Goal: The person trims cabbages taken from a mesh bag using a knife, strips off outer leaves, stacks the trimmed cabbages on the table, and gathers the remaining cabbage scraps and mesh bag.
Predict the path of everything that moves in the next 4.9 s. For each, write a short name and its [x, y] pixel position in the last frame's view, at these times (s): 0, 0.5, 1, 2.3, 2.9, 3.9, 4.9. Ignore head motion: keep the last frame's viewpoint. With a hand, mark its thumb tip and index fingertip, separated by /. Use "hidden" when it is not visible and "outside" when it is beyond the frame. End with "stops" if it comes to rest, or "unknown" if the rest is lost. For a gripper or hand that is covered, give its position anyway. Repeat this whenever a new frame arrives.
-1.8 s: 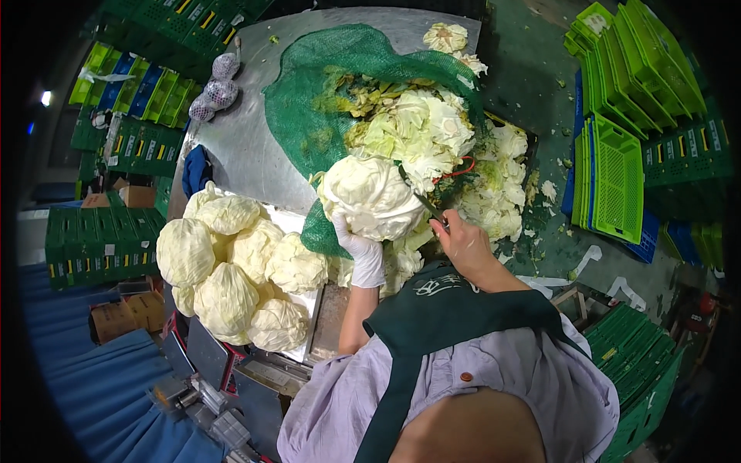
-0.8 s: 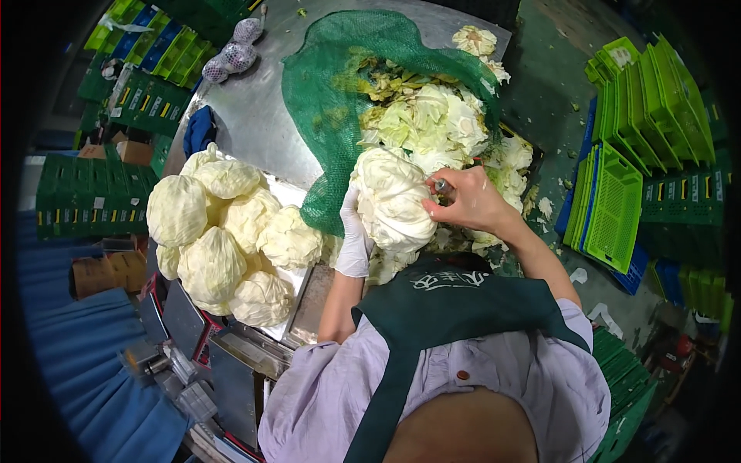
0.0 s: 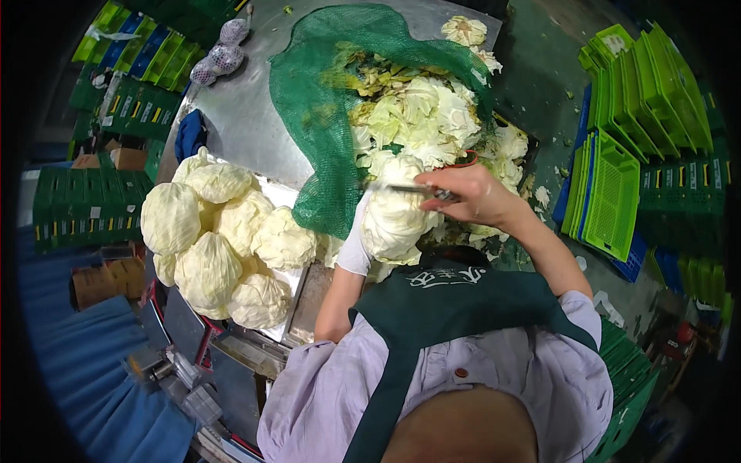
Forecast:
large pale cabbage: [396, 211] [409, 237] [411, 248] [395, 174] [395, 163] [418, 166] [391, 167]
curved knife: [411, 189] [403, 230] [416, 276] [459, 151] [451, 156] [449, 107] [410, 138]
left hand: [376, 187]/[402, 182] [419, 224]/[425, 208] [417, 235]/[433, 222] [354, 186]/[355, 168] [354, 168]/[348, 157] [380, 163]/[391, 151] [373, 181]/[391, 162]
right hand: [429, 207]/[422, 184] [439, 223]/[424, 209] [447, 243]/[451, 235] [430, 192]/[439, 165] [444, 168]/[431, 166] [447, 139]/[442, 128] [397, 170]/[418, 128]

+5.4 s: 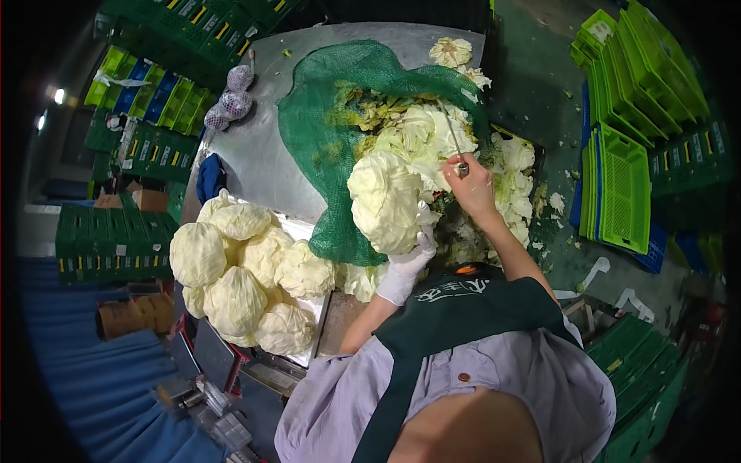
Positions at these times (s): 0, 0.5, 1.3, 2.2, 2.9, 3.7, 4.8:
large pale cabbage: [386, 203] [372, 206] [392, 203] [399, 202] [396, 203] [404, 196] [414, 205]
curved knife: [455, 144] [449, 190] [459, 146] [438, 180] [435, 211] [439, 176] [465, 151]
left hand: [389, 219]/[413, 203] [403, 221]/[418, 210] [352, 212]/[374, 190] [389, 209]/[370, 188] [389, 206]/[374, 189] [411, 225]/[378, 195] [415, 242]/[380, 201]
right hand: [443, 171]/[454, 163] [435, 190]/[442, 187] [449, 189]/[449, 168] [443, 202]/[449, 183] [449, 217]/[458, 215] [424, 212]/[440, 167] [465, 175]/[475, 164]

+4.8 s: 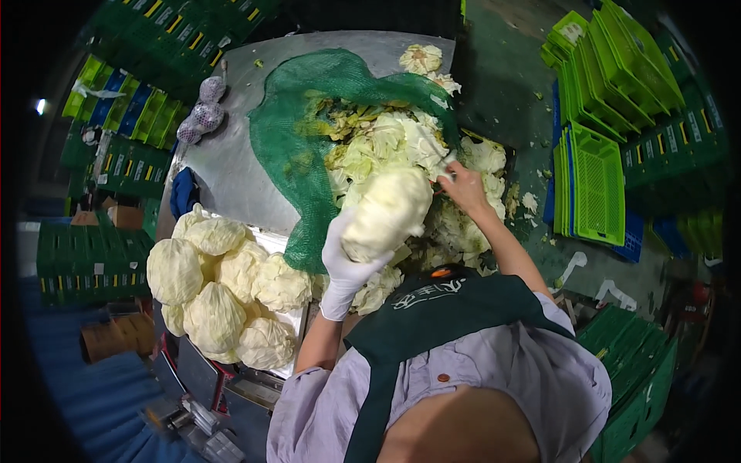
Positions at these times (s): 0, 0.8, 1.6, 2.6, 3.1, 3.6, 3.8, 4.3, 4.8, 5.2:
large pale cabbage: [387, 212] [359, 201] [339, 206] [239, 340] [215, 318] stops
curved knife: [437, 156] [408, 164] [432, 188] [371, 200] [370, 206] [378, 220] [375, 232] [381, 304] [397, 272] hidden
green mesh bag: [310, 127] [310, 127] [310, 127] [310, 127] [310, 127] [310, 127] [310, 127] [310, 127] [328, 125] [346, 130]
heap of loose cabbage leaves: [391, 141] [391, 141] [391, 141] [391, 141] [391, 141] [391, 141] [391, 141] [391, 141] [391, 141] [407, 169]
left hand: [390, 249]/[353, 210] [354, 224]/[367, 208] [339, 222]/[360, 205] [236, 374]/[227, 371] [163, 355]/[159, 337] [185, 325]/[172, 317] [172, 330]/[172, 325] [271, 206]/[252, 191] [334, 141]/[306, 124] [362, 155]/[356, 146]
right hand: [437, 179]/[447, 169] [397, 208]/[396, 193] [433, 196]/[440, 181] [385, 229]/[385, 220] [383, 232]/[382, 223] [389, 250]/[387, 237] [389, 262]/[384, 241] [401, 310]/[393, 309] [391, 278]/[390, 273] [419, 237]/[421, 233]

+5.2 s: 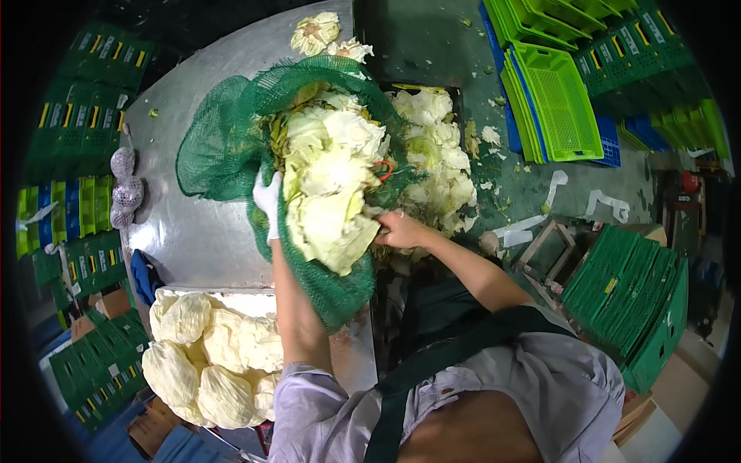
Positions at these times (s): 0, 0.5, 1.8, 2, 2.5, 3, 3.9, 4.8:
curved knife: hidden hidden hidden hidden [455, 215] [495, 162] hidden [505, 255]
green mesh bag: [249, 156] [342, 93] [519, 78] [540, 79] [322, 270] [259, 207] [334, 55] [442, 206]
heap of loose cabbage leaves: [330, 174] [432, 114] [421, 157] stops
cabbage stem end with leaves: [315, 32] [315, 32] [315, 32] [315, 32] [315, 32] [315, 32] [368, 32] hidden
left hand: [279, 170]/[270, 163] [369, 112]/[368, 96] [510, 154]/[448, 118] [526, 175]/[489, 140] [357, 279]/[328, 307] [263, 197]/[247, 239] [333, 43]/[313, 44] [464, 216]/[474, 212]
right hand: [374, 239]/[375, 231] [447, 151]/[449, 158] [565, 139]/[546, 134] [545, 142]/[524, 138] [462, 226]/[458, 227] [495, 171]/[493, 173] [487, 216]/[487, 219] [503, 234]/[490, 242]

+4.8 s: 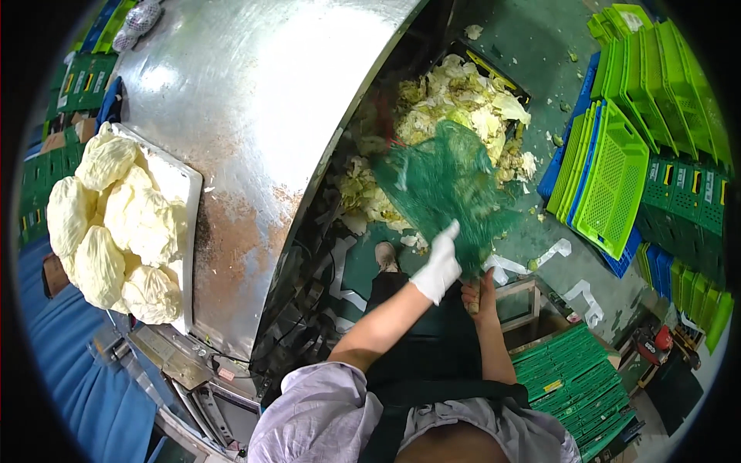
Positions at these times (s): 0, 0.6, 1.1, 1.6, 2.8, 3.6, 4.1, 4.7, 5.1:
curved knife: [475, 292] [568, 279] [534, 236] hidden hidden [528, 134] [477, 114] [528, 167] [449, 248]
green mesh bag: [446, 197] [540, 265] [503, 209] stops
bunch of cabbage scraps: [368, 194] [368, 194] [368, 194] [395, 204] [410, 223] [464, 122] [445, 103] hidden hidden
left hand: [462, 223]/[474, 225] [444, 283]/[446, 282] [350, 222]/[343, 226] [387, 179]/[370, 170] [402, 207]/[398, 208] [452, 121]/[435, 112] [442, 122]/[432, 116] [331, 137]/[316, 135] [319, 151]/[309, 147]
right hand: [487, 269]/[469, 268] [537, 295]/[545, 288] [512, 243]/[516, 247] [451, 229]/[456, 227] [428, 225]/[423, 221] [501, 134]/[502, 127] [465, 122]/[470, 112] [526, 154]/[521, 148] [462, 241]/[454, 242]

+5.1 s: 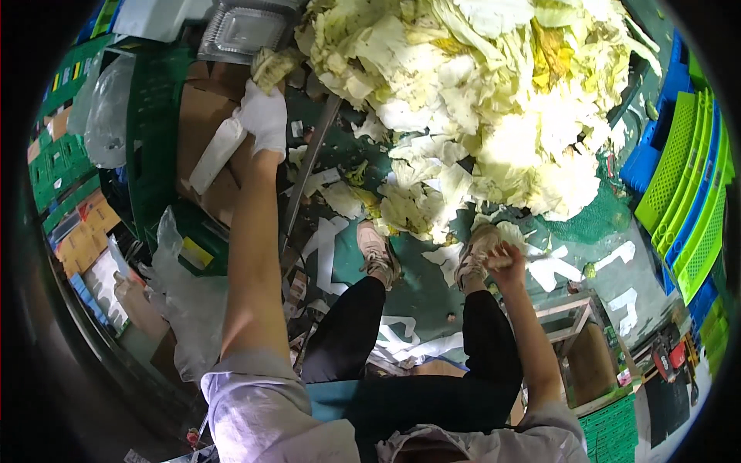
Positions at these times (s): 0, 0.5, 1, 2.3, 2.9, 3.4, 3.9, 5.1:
curved knife: [500, 259] hidden hidden hidden outside hidden hidden hidden
small clump of wilted leaves: [273, 67] [397, 179] [445, 202] hidden hidden hidden hidden hidden
left hand: [275, 88]/[257, 83] [379, 197]/[369, 196] [436, 227]/[432, 201] [342, 379]/[341, 373] [346, 404]/[350, 399] [303, 401]/[312, 399] [316, 432]/[310, 407] [580, 110]/[563, 100]
right hand: [519, 244]/[506, 241] [498, 202]/[498, 200] [468, 208]/[456, 208] [583, 347]/[580, 348] outside unknown

